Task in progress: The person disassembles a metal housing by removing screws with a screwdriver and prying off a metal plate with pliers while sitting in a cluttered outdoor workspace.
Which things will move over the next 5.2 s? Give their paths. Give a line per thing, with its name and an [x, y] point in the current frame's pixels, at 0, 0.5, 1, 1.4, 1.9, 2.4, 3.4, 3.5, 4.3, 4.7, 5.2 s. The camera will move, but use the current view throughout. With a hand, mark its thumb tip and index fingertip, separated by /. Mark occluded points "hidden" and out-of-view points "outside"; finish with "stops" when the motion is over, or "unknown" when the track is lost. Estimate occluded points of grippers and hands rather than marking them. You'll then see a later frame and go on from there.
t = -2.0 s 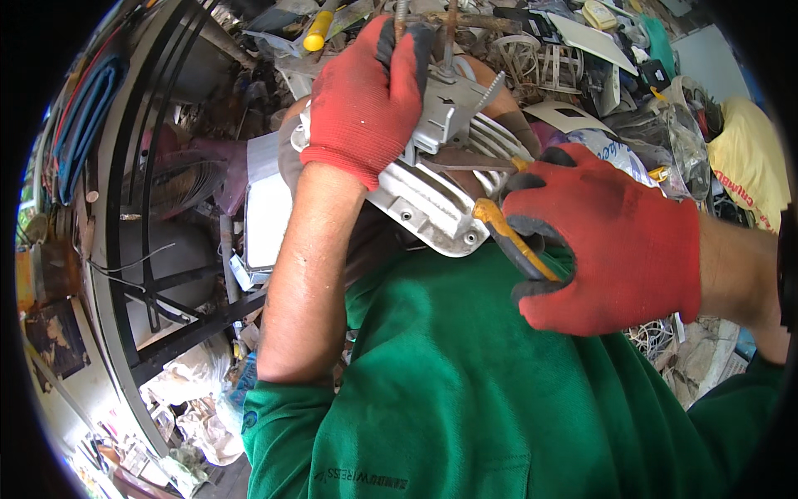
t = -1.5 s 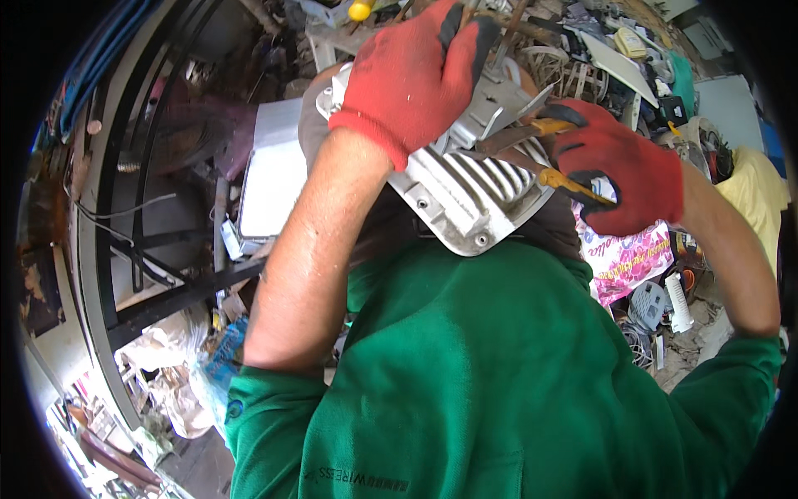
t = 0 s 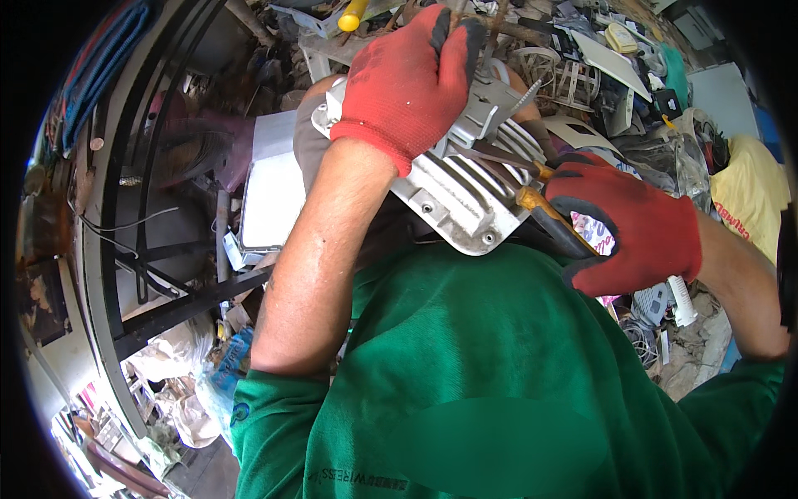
finned metal housing with mounting bracket: [446, 152] [445, 152] [443, 158] [447, 154] [443, 154] [454, 152] [446, 142] [448, 141] [421, 166] [429, 244] [442, 230]
pliers with yellow and black handles: [521, 178] [519, 184] [527, 158] [516, 184] [518, 185] [531, 140] hidden hidden [520, 229] hidden hidden
left hand: [457, 32]/[461, 14] [459, 33]/[460, 8] [457, 39]/[454, 25] [450, 37]/[449, 26] [438, 34]/[432, 19] [456, 33]/[459, 27] [485, 18]/[460, 25] [486, 19]/[462, 27] [395, 38]/[372, 19] [308, 63]/[323, 58] [331, 259]/[332, 237]
right hand: [586, 286]/[553, 195] [581, 306]/[551, 211] [600, 219]/[563, 169] [564, 304]/[543, 217] [573, 286]/[547, 212] [590, 180]/[555, 146] [478, 130]/[484, 120] [478, 130]/[482, 120] [544, 147]/[543, 85] [486, 200]/[453, 135] [496, 232]/[479, 152]

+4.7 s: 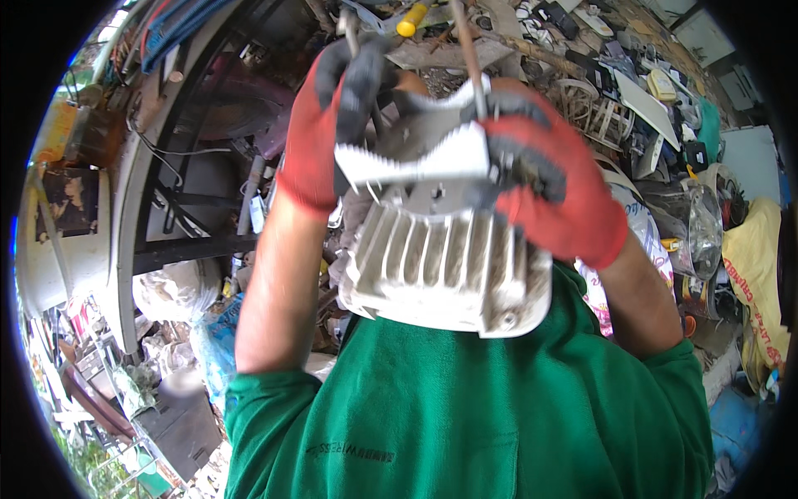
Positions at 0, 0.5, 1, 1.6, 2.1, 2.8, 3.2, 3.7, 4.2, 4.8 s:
finned metal housing with mounting bracket: [439, 218] [452, 210] [450, 201] [448, 211] [452, 218] [451, 218] [451, 216] [453, 215] [456, 210] [469, 204]
left hand: [371, 58]/[382, 57] [354, 224]/[359, 206] [379, 221]/[384, 199] [374, 205]/[421, 144] [381, 199]/[410, 143] [370, 211]/[401, 169] [384, 204]/[410, 182] [366, 203]/[399, 181] [365, 218]/[389, 191] [394, 201]/[418, 184]
right hand: [492, 191]/[472, 133] [498, 224]/[492, 152] [502, 226]/[501, 150] [482, 219]/[478, 138] [495, 213]/[480, 129] [507, 189]/[490, 128] [490, 182]/[491, 119] [489, 180]/[487, 125] [474, 186]/[477, 95] [492, 204]/[508, 100]

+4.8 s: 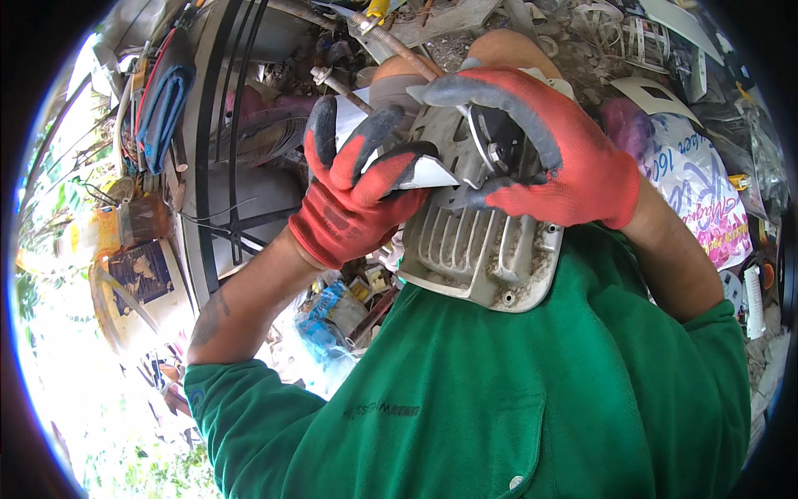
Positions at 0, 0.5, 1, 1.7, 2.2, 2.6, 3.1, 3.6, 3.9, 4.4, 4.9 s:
finned metal housing with mounting bracket: [474, 193] [478, 158] [481, 153] [490, 174] [511, 200] stops
left hand: [414, 199]/[426, 180] [363, 146]/[410, 133] [390, 168]/[416, 139] [412, 188]/[429, 173] [423, 206]/[461, 194] [419, 201]/[444, 190] [427, 201]/[451, 190] [422, 206]/[448, 192] [414, 207]/[446, 190] [417, 204]/[451, 190] [424, 201]/[450, 182]
right hand: [491, 192]/[459, 80] [507, 88]/[449, 12] [511, 84]/[445, 28] [505, 148]/[448, 51] [522, 154]/[484, 78] [523, 147]/[483, 91] [516, 146]/[476, 91] [515, 150]/[478, 95] [519, 150]/[482, 92] [522, 146]/[482, 90] [519, 145]/[476, 84]

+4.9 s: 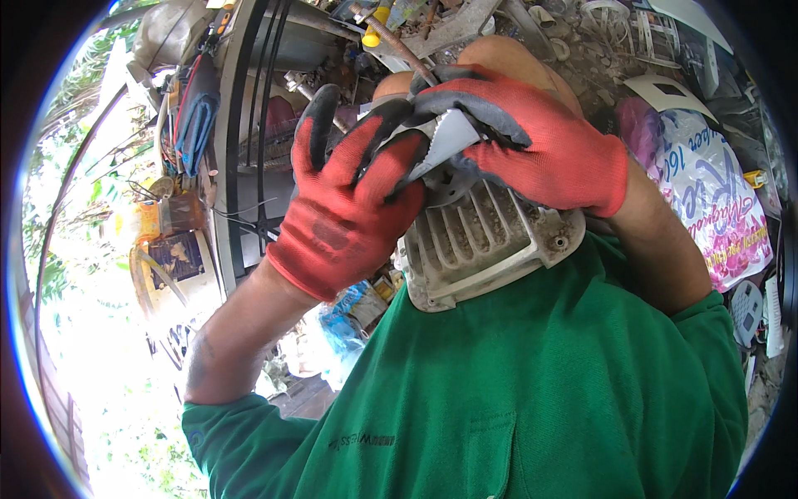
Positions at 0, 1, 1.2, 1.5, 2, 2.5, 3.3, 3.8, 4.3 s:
left hand: [398, 200]/[417, 182] [400, 200]/[417, 186] [392, 181]/[413, 157] [394, 198]/[409, 184] [394, 195]/[407, 182] [390, 196]/[402, 185] [391, 193]/[412, 178] [388, 199]/[411, 181] [392, 193]/[406, 180]

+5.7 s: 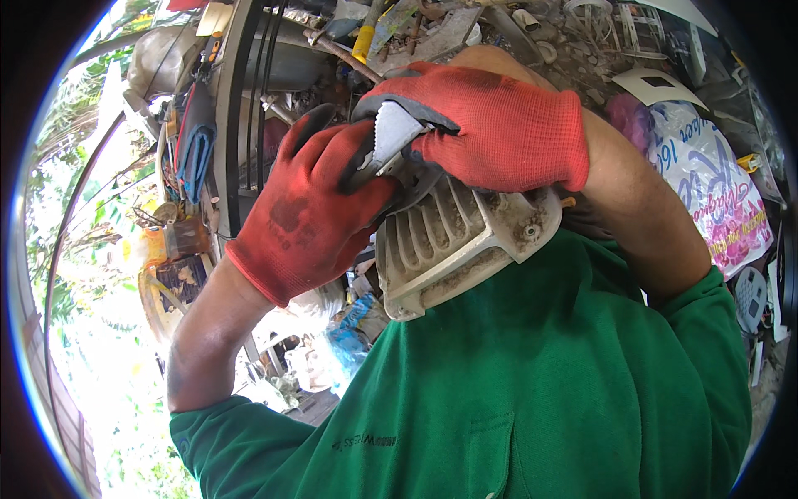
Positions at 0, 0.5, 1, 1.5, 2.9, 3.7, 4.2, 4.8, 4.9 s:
finned metal housing with mounting bracket: [446, 200] [435, 193] [434, 196] [441, 198] [445, 198] [437, 198] [446, 205] [452, 188] [475, 180]
left hand: [364, 217]/[395, 185] [361, 203]/[384, 174] [360, 200]/[383, 176] [360, 213]/[385, 186] [368, 204]/[375, 184] [286, 249]/[268, 240] [364, 240]/[289, 152] [428, 192]/[361, 122] [442, 195]/[380, 125]
right hand: [422, 138]/[367, 107] [414, 133]/[361, 104] [417, 136]/[359, 107] [419, 138]/[364, 104] [422, 133]/[366, 102] [488, 165]/[431, 122] [481, 169]/[434, 95] [588, 173]/[567, 112] [596, 193]/[587, 129]

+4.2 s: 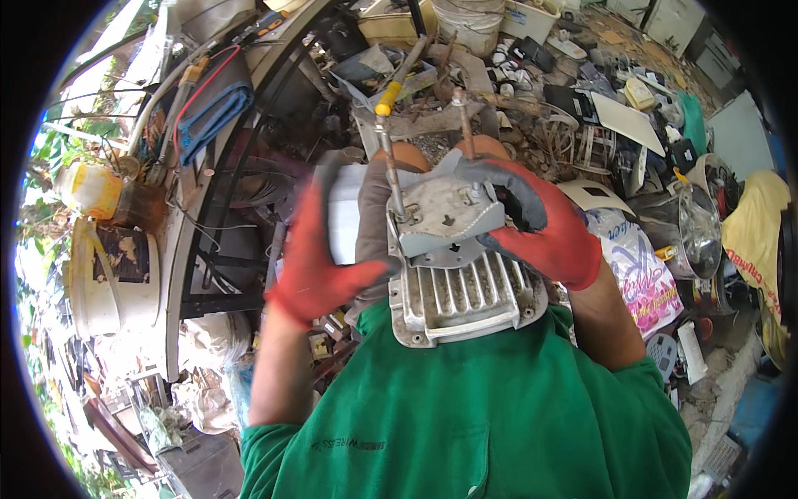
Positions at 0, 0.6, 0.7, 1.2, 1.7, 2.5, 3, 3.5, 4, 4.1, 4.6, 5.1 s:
finned metal housing with mounting bracket: [459, 252] [460, 241] [472, 240] [424, 203] [474, 208] [502, 225] [508, 227] [505, 227] stops
pliers with yellow and black handles: hidden hidden hidden hidden hidden [618, 289] [565, 232] [547, 238] [566, 257] [557, 280] [532, 295] [530, 290]
left hand: [377, 266]/[326, 159] [440, 240]/[395, 163] [439, 247]/[406, 172] [351, 167]/[354, 151] [446, 183]/[428, 148] [493, 214]/[473, 158] [491, 222]/[467, 160] unknown
right hand: [494, 230]/[480, 166] [556, 248]/[553, 205] [554, 265]/[558, 219] [501, 283]/[485, 246] [517, 280]/[500, 252] [617, 346]/[611, 314] [571, 287]/[581, 260] [545, 306]/[559, 271] [593, 302]/[583, 287] [610, 296]/[584, 293] [544, 335]/[551, 295] [540, 329]/[541, 299]

